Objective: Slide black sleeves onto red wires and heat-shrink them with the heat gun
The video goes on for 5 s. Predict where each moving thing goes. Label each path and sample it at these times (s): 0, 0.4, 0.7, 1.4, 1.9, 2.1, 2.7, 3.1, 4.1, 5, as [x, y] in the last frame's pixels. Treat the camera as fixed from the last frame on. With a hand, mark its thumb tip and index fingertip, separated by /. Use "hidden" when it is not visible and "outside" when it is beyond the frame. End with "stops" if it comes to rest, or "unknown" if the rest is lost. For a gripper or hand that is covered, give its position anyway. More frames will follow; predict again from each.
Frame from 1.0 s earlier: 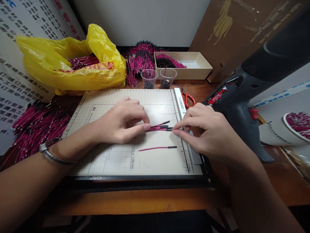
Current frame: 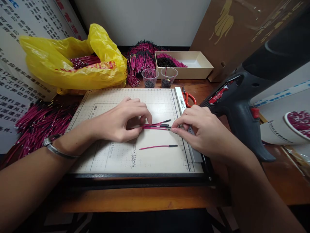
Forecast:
red wire with black sleeve: [157, 128] [157, 130] [157, 127] [157, 124] [159, 126] [159, 127] [156, 135] [156, 141] stops
left hand: [140, 129]/[146, 128] [140, 121]/[145, 123] [151, 125]/[150, 127] [153, 121]/[153, 126] [156, 126]/[156, 132] [157, 127]/[155, 134] [148, 118]/[146, 127] [149, 127]/[147, 130] [155, 129]/[160, 132] [154, 122]/[145, 133]
right hand: [173, 127]/[173, 132] [172, 128]/[173, 133] [172, 125]/[173, 129] [170, 124]/[167, 128] [171, 125]/[171, 131] [172, 124]/[173, 132] [169, 132]/[169, 138] [170, 128]/[170, 131] [167, 125]/[164, 127] [170, 124]/[167, 128]

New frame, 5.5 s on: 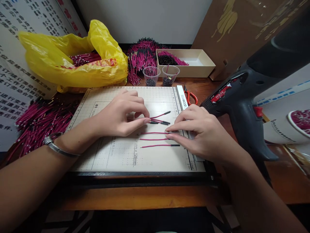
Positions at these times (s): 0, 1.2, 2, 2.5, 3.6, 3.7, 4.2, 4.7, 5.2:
red wire with black sleeve: hidden [160, 120] [161, 120] [159, 122] [158, 131] stops
left hand: [150, 119]/[145, 124] [156, 123]/[154, 126] [156, 121]/[143, 131] [149, 117]/[138, 129] [152, 122]/[151, 125] [152, 120]/[151, 123] [154, 119]/[154, 122] [158, 123]/[159, 129] [156, 126]/[156, 131]
right hand: [167, 132]/[165, 133] [173, 122]/[172, 122] [174, 120]/[175, 127] [171, 124]/[170, 129] [170, 123]/[168, 126] [171, 122]/[170, 127] [174, 118]/[171, 118] [172, 121]/[169, 124] [172, 122]/[170, 126]

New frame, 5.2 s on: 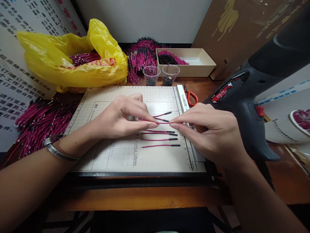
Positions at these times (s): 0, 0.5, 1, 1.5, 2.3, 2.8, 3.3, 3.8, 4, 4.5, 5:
left hand: [156, 126]/[156, 131] [158, 125]/[155, 131] [156, 118]/[155, 122] [152, 119]/[148, 123] [148, 122]/[147, 127] [150, 131]/[147, 136] [150, 132]/[152, 138] [150, 122]/[152, 129] [150, 120]/[149, 124] [149, 119]/[147, 122] [152, 125]/[144, 127]
right hand: [172, 122]/[170, 126] [172, 123]/[171, 127] [173, 123]/[171, 126] [169, 125]/[166, 126] [173, 123]/[170, 129] [171, 131]/[171, 137] [169, 131]/[169, 137] [169, 132]/[170, 137] [170, 132]/[170, 138] [171, 127]/[171, 132] [173, 124]/[172, 129]

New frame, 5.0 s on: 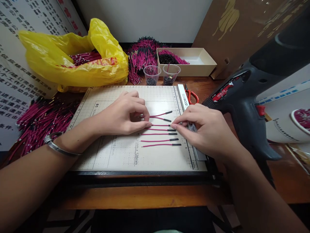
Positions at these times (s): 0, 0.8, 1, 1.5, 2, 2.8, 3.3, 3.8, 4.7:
red wire with black sleeve: [156, 117] [156, 117] [156, 117] [156, 116] [158, 117] [161, 125] [160, 124] [160, 120] [159, 120]
left hand: [153, 125]/[145, 127] [149, 113]/[145, 117] [150, 117]/[147, 119] [151, 115]/[147, 117] [159, 121]/[157, 117] [155, 127]/[160, 133] [156, 124]/[154, 125] [154, 117]/[153, 119] [150, 120]/[148, 123]
right hand: [174, 123]/[173, 128] [175, 120]/[173, 125] [176, 118]/[173, 122] [173, 118]/[171, 120] [174, 117]/[168, 119] [173, 124]/[168, 126] [174, 124]/[170, 126] [174, 120]/[171, 122] [172, 120]/[168, 119]

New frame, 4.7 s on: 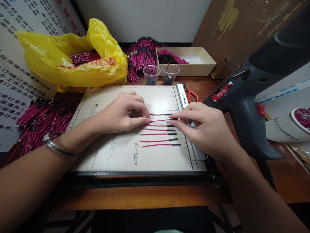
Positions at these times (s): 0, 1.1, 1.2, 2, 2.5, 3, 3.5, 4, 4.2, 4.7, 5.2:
red wire with black sleeve: [156, 115] [163, 115] [163, 115] [162, 120] [162, 119] [162, 116] [161, 114] [162, 112] [161, 110] [158, 112] [158, 115]
left hand: [150, 120]/[148, 123] [154, 111]/[148, 113] [155, 112]/[148, 114] [156, 120]/[152, 124] [156, 121]/[143, 126] [154, 117]/[138, 124] [153, 114]/[144, 122] [151, 111]/[148, 117] [150, 110]/[149, 115] [149, 111]/[146, 115] [149, 114]/[146, 115]
right hand: [172, 119]/[168, 119] [173, 116]/[170, 113] [173, 116]/[170, 118] [172, 121]/[168, 123] [173, 118]/[169, 122] [172, 118]/[170, 121] [175, 116]/[172, 120] [175, 115]/[171, 115] [177, 116]/[172, 107] [182, 113]/[174, 110] [180, 114]/[174, 113]

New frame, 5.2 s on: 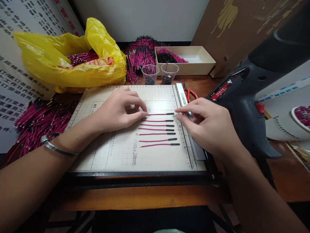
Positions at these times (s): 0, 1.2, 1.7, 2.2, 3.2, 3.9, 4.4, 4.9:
red wire with black sleeve: [160, 144] hidden [163, 146] [158, 150] stops
left hand: [147, 114]/[145, 115] [177, 147]/[174, 148] [166, 143]/[170, 145] [160, 148]/[164, 150] [161, 148]/[166, 150] [163, 146]/[165, 147] [165, 138]/[166, 142] [163, 140]/[162, 142]
right hand: [179, 114]/[173, 112] [181, 183]/[186, 148] [183, 180]/[182, 150] [186, 177]/[180, 152] [185, 176]/[180, 152] [190, 133]/[184, 126] [198, 170]/[182, 142] [195, 168]/[178, 143]

